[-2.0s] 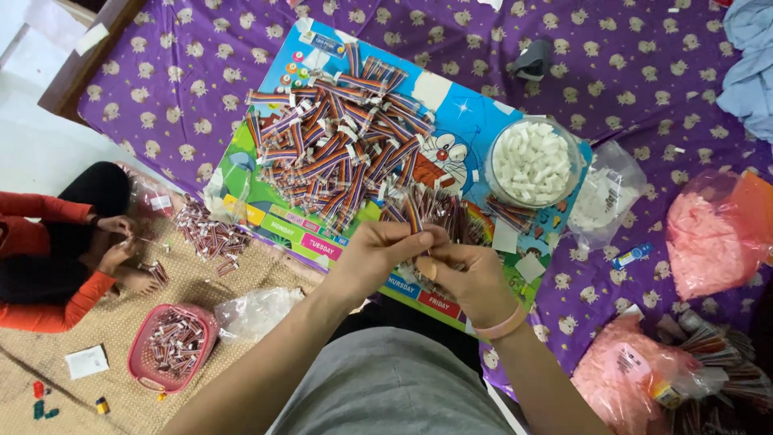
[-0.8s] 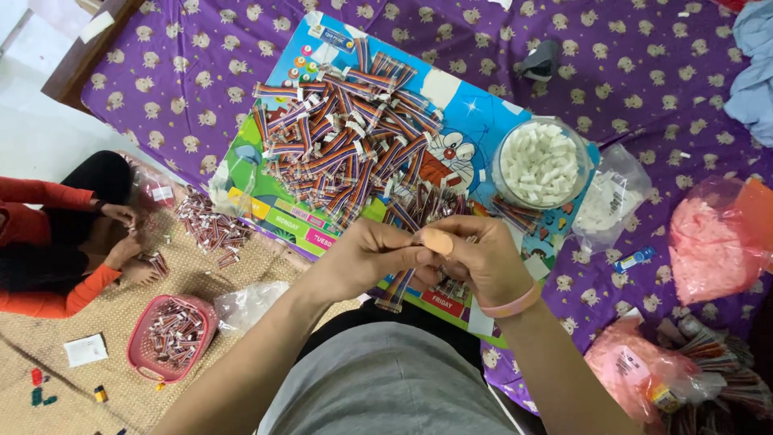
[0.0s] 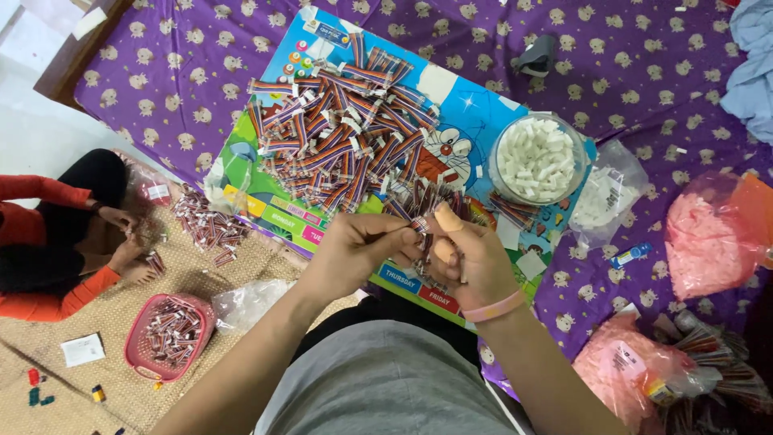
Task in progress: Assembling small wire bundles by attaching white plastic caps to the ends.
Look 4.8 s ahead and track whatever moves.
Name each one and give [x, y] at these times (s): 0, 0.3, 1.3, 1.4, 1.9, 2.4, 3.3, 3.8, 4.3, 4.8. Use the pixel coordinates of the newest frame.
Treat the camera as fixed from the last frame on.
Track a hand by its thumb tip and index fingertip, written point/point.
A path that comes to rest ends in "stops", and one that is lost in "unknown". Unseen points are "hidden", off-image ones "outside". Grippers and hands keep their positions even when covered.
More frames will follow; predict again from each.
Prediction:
striped ribbon wire bundle: [396, 239] [397, 238] [397, 262] [397, 264] [393, 262] [404, 257] [393, 258] [387, 257] stops
left hand: [416, 237]/[423, 244] [417, 233]/[425, 236] [414, 257]/[425, 259] [415, 259]/[426, 261] [414, 264]/[418, 272] [433, 250]/[438, 255] [421, 261]/[423, 267] [414, 261]/[413, 268] stops
right hand: [438, 207]/[432, 239] [452, 226]/[420, 209] [441, 238]/[428, 228] [440, 245]/[426, 234] [451, 250]/[444, 245] [437, 252]/[433, 258] [446, 251]/[434, 239] [442, 252]/[430, 242] [436, 260]/[429, 246] [433, 258]/[426, 248]

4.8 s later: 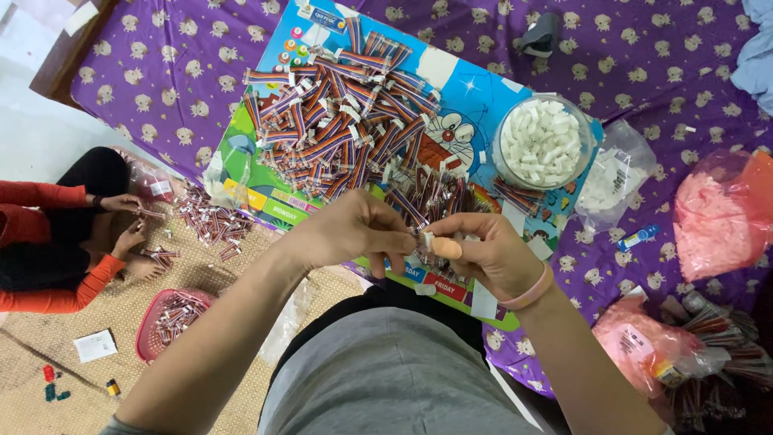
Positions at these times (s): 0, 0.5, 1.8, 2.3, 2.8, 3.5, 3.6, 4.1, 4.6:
striped ribbon wire bundle: [386, 251] [376, 257] [402, 240] [395, 241] [398, 239] [410, 229] [405, 225] [403, 228] [416, 219]
small white plastic cap: [428, 242] [425, 253] [425, 234] [425, 230] [429, 232] [426, 228] [426, 222] [420, 232] [431, 220]
left hand: [412, 247]/[414, 257] [408, 257]/[412, 262] [417, 249]/[416, 259] [420, 228]/[419, 243] [415, 222]/[417, 237] [412, 233]/[415, 252] [414, 229]/[415, 248] [407, 230]/[402, 246] [416, 224]/[407, 228]
right hand: [434, 246]/[427, 236] [430, 255]/[424, 247] [427, 240]/[425, 231] [430, 235]/[428, 224] [439, 236]/[429, 224] [429, 237]/[426, 226] [430, 233]/[426, 223] [422, 237]/[419, 228] [431, 230]/[430, 222]

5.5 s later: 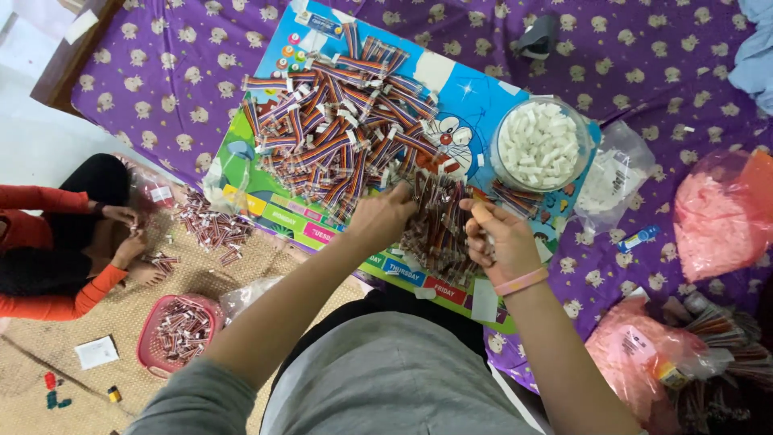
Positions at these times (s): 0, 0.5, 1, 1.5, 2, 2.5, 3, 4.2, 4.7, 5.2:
striped ribbon wire bundle: [408, 205] [412, 210] [402, 217] [404, 269] [394, 271] [394, 260] [381, 261] [367, 264] [366, 266] [382, 259]
handful of white plastic caps: hidden hidden hidden hidden [434, 251] hidden hidden hidden hidden [454, 248]
left hand: [403, 215]/[411, 213] [405, 200]/[430, 193] [400, 188]/[418, 188] [441, 244]/[436, 263] [422, 266]/[431, 271] [417, 251]/[427, 261] [414, 256]/[418, 261] [410, 261]/[410, 269] stops
right hand: [477, 204]/[462, 202] [426, 237]/[414, 236] [409, 248]/[406, 256] [434, 219]/[424, 220] [437, 239]/[421, 232] [434, 246]/[418, 230] [438, 250]/[424, 232] [438, 255]/[425, 240] [436, 257]/[424, 243] [423, 256]/[416, 242]

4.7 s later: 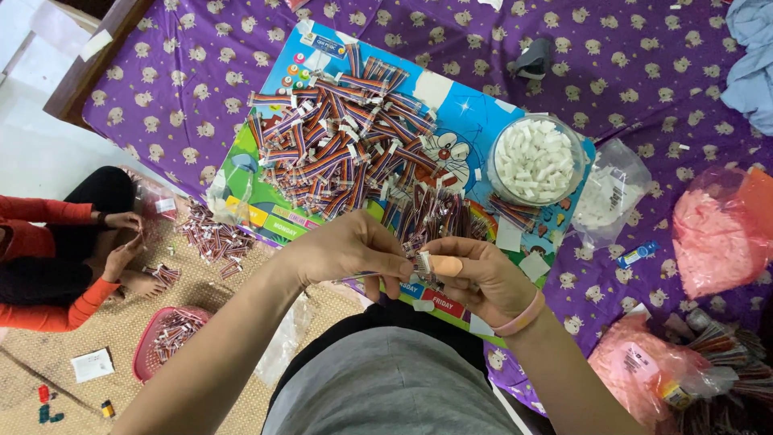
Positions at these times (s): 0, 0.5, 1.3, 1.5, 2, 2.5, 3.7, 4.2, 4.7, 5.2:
striped ribbon wire bundle: [368, 274] [384, 268] [393, 254] [395, 248] [408, 239] [413, 232] [364, 155] hidden hidden hidden
striped ribbon wire bundle: hidden hidden hidden hidden hidden hidden [511, 214] [504, 241] [441, 213] [409, 253]
small white plastic cap: [424, 261] [420, 261] [415, 249] [414, 250] [421, 243] [425, 237] hidden hidden hidden hidden
left hand: [413, 274]/[411, 281] [412, 270]/[410, 276] [401, 250]/[394, 272] [401, 245]/[398, 265] [408, 238]/[396, 248] [406, 243]/[401, 240] [374, 186]/[380, 167] [497, 249]/[493, 274] [459, 244]/[458, 246] [423, 223]/[434, 233]
right hand: [437, 267]/[426, 253] [424, 266]/[417, 253] [419, 255]/[416, 245] [419, 257]/[416, 249] [426, 252]/[423, 244] [428, 246]/[425, 236] [514, 230]/[522, 227] [518, 261]/[510, 265] [438, 253]/[432, 258] [455, 228]/[440, 224]

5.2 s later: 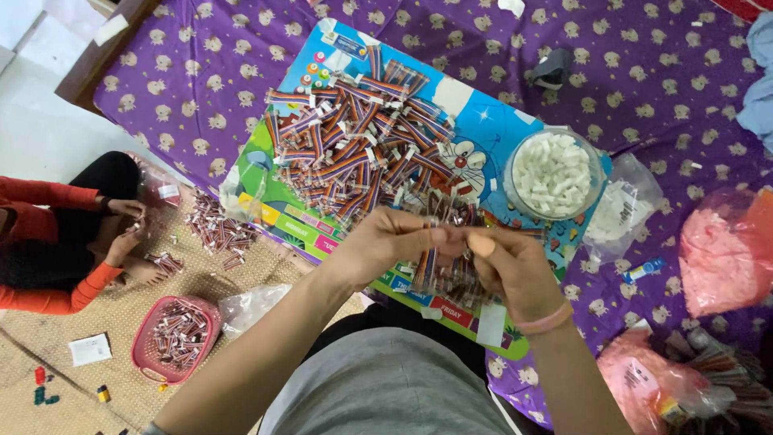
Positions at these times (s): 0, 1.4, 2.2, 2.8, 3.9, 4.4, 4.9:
striped ribbon wire bundle: [428, 260] [406, 261] [402, 268] [389, 269] [391, 266] [387, 266] [396, 263]
small white plastic cap: hidden [433, 242] [435, 256] stops
left hand: [446, 232]/[455, 242] [425, 252]/[438, 258] [431, 272]/[438, 281] [419, 267]/[420, 277] stops
right hand: [474, 238]/[458, 232] [451, 250]/[439, 241] [446, 258]/[433, 247] stops

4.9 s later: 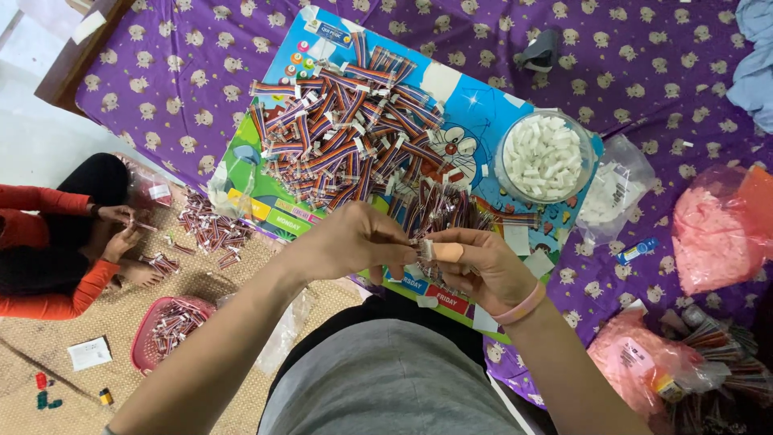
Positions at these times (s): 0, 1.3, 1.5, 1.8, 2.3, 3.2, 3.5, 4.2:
striped ribbon wire bundle: [389, 255] [408, 239] [406, 238] [408, 238] [399, 229] [374, 151] hidden hidden
striped ribbon wire bundle: [516, 219] [516, 219] [516, 219] [516, 219] [516, 219] [519, 218] [515, 225] [482, 244]
small white plastic cap: [428, 249] [426, 238] [424, 233] [423, 240] [422, 236] hidden hidden hidden
left hand: [413, 258]/[415, 263] [410, 243]/[418, 260] [412, 247]/[422, 259] [411, 238]/[408, 256] [408, 238]/[401, 240] [386, 179]/[386, 149] [403, 205]/[411, 193] [443, 241]/[450, 230]
right hand: [440, 251]/[427, 241] [425, 241]/[425, 233] [425, 241]/[422, 234] [425, 245]/[419, 236] [426, 242]/[423, 232] [528, 233]/[532, 209] [530, 237]/[540, 235] [517, 230]/[509, 246]

